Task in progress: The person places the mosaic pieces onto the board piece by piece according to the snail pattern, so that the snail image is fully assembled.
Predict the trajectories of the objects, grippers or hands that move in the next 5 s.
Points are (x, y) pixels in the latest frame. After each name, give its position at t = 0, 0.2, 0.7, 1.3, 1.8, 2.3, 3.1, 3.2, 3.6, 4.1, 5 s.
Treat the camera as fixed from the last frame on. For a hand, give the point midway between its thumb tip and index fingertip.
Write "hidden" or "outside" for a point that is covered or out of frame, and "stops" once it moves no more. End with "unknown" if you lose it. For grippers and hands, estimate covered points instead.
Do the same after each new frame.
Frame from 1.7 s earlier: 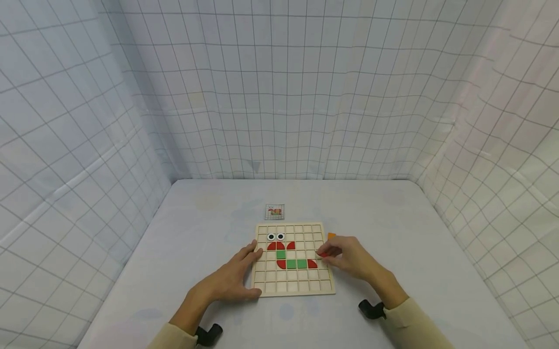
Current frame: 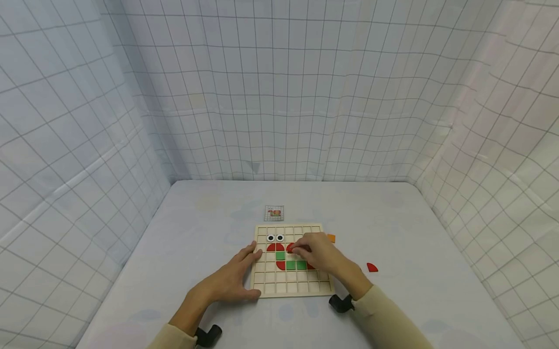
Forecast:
orange square tile: (331, 238) (331, 238) (331, 238) (331, 238) (331, 238) (331, 238) (331, 238) (331, 238) (330, 237) (329, 235) (315, 240)
right hand: (283, 253) (282, 254) (281, 256) (281, 257) (281, 256) (293, 247) (322, 236) (322, 237) (321, 238) (320, 236) (306, 241)

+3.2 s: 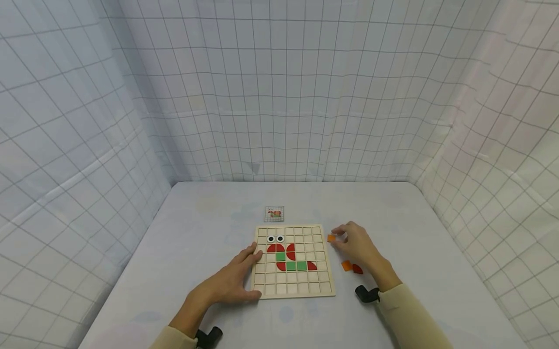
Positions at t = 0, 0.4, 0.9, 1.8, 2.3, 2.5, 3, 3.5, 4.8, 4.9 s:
orange square tile: (331, 238) (331, 238) (330, 237) (317, 242) (308, 246) (306, 247) (303, 247) stops
right hand: (323, 239) (323, 239) (322, 238) (307, 243) (298, 247) (296, 248) (293, 248) (291, 248) (320, 257) (325, 259)

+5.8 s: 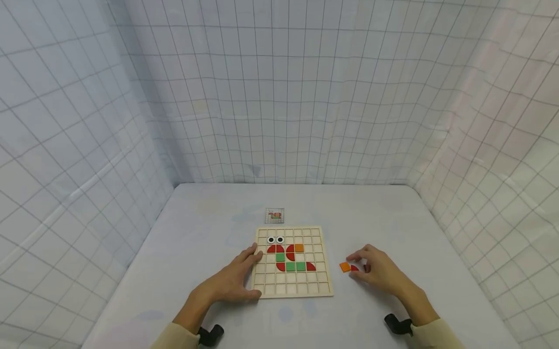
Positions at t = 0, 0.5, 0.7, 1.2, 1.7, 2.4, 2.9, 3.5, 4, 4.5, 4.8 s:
orange square tile: (345, 267) (341, 267) (339, 264) (322, 255) (307, 256) (303, 257) stops
right hand: (340, 269) (333, 268) (331, 266) (315, 257) (299, 257) (294, 259) (291, 259) (291, 259) (300, 258) (316, 262) (324, 266)

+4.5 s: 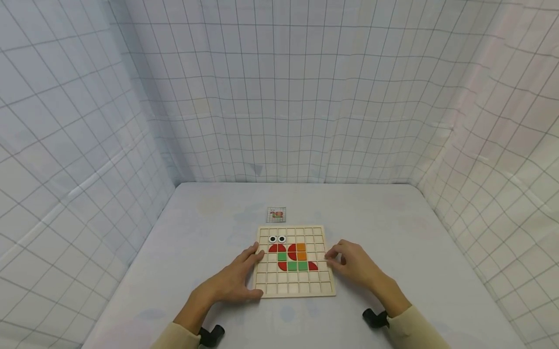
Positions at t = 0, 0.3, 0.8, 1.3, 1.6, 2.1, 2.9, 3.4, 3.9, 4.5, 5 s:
red quarter-circle tile: (358, 268) (358, 268) (358, 268) (357, 269) (357, 269) (357, 268) (352, 263) (343, 258) (332, 251) (316, 246) (312, 245)
right hand: (318, 262) (326, 265) (337, 271) (342, 270) (342, 270) (343, 271) (338, 268) (330, 259) (319, 252) (305, 245) (300, 245)

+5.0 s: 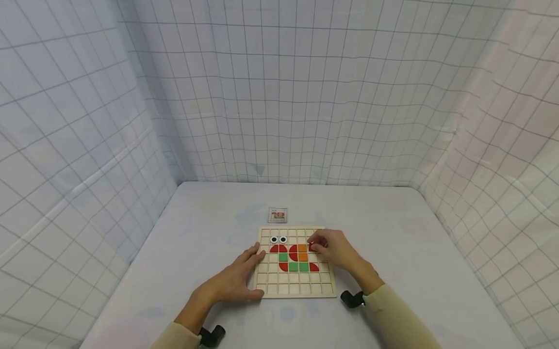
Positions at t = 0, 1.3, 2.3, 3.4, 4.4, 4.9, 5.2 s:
red quarter-circle tile: hidden hidden hidden (372, 270) (357, 261) (348, 260) (343, 261)
right hand: (301, 246) (303, 249) (344, 265) (359, 274) (347, 262) (338, 263) (333, 264)

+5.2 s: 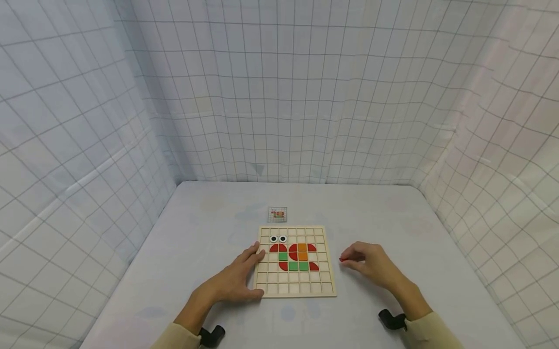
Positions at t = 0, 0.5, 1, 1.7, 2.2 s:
red quarter-circle tile: (343, 260) (332, 258) (318, 257) (314, 256) (311, 256)
right hand: (333, 263) (322, 260) (308, 260) (305, 259) (303, 259)

